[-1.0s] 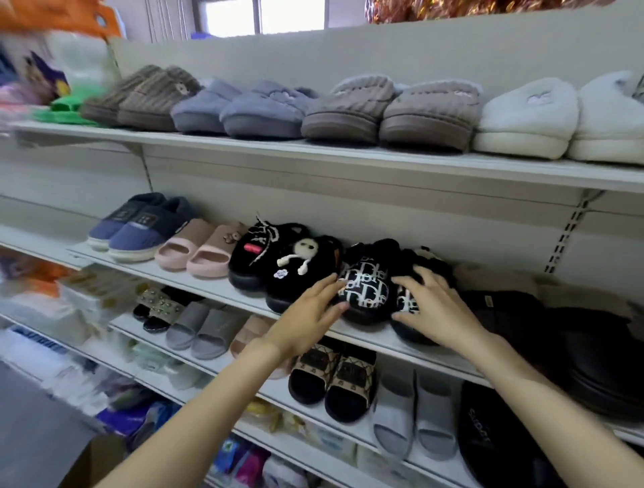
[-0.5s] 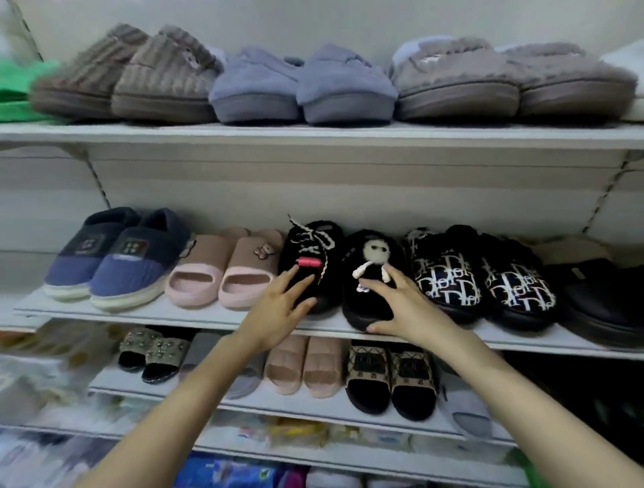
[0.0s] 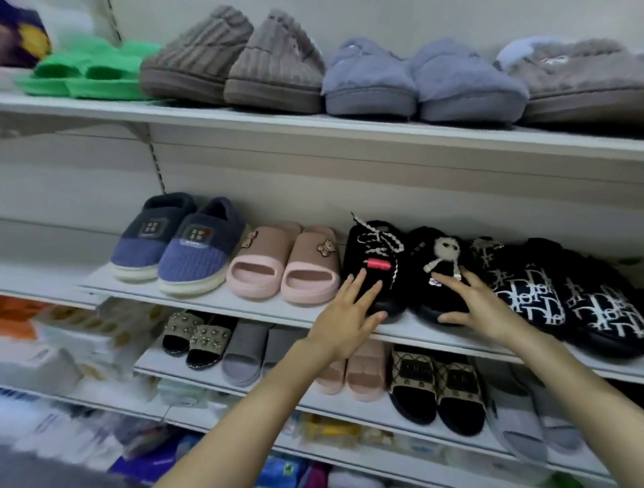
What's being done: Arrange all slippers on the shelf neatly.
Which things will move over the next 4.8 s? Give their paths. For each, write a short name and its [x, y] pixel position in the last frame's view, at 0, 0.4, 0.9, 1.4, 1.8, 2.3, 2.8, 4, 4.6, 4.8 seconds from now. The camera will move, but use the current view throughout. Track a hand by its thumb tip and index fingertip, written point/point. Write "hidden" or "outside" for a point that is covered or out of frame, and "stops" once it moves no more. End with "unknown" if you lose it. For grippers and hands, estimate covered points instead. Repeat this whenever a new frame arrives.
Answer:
light gray slide: [511, 415] [511, 415] [511, 415] [511, 415] [511, 415] [511, 415] [511, 415] [511, 415] [522, 406] [518, 399]
light gray slide: [556, 418] [556, 418] [556, 418] [556, 418] [556, 418] [556, 418] [556, 418] [556, 418] [556, 418] [554, 397]
pearl-studded black sandal: [209, 341] [209, 341] [209, 341] [209, 341] [209, 341] [202, 334] [209, 328] hidden hidden hidden
left hand: [383, 311]/[379, 277] [379, 323]/[373, 288] [320, 423]/[312, 379] [229, 461]/[223, 419] [120, 408]/[127, 384] [165, 354]/[173, 336] [169, 348]/[178, 331] [438, 401]/[432, 387] [530, 435]/[514, 410] [521, 424]/[509, 404]
right hand: [439, 322]/[433, 275] [437, 326]/[443, 280] [416, 415]/[408, 356] [362, 482]/[357, 414] [197, 414]/[215, 368] [184, 370]/[193, 330] [192, 358]/[201, 324] [466, 430]/[468, 396] [530, 450]/[522, 420] [526, 444]/[524, 422]

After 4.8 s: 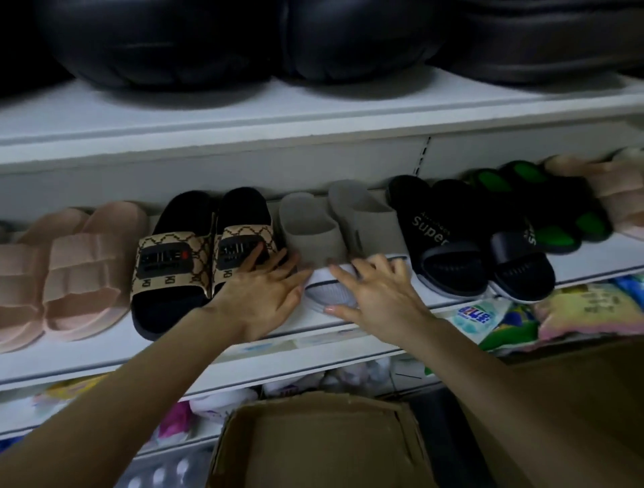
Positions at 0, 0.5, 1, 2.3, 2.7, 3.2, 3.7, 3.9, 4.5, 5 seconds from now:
light gray slide: [316, 250] [318, 241] [354, 226] hidden hidden hidden hidden hidden hidden hidden
left hand: [303, 287]/[314, 260] [296, 270]/[317, 246] [441, 246]/[404, 234] outside/[583, 211] outside outside outside outside outside outside
right hand: [328, 308]/[339, 277] [355, 269]/[352, 247] [496, 255]/[480, 228] outside outside outside outside outside outside outside

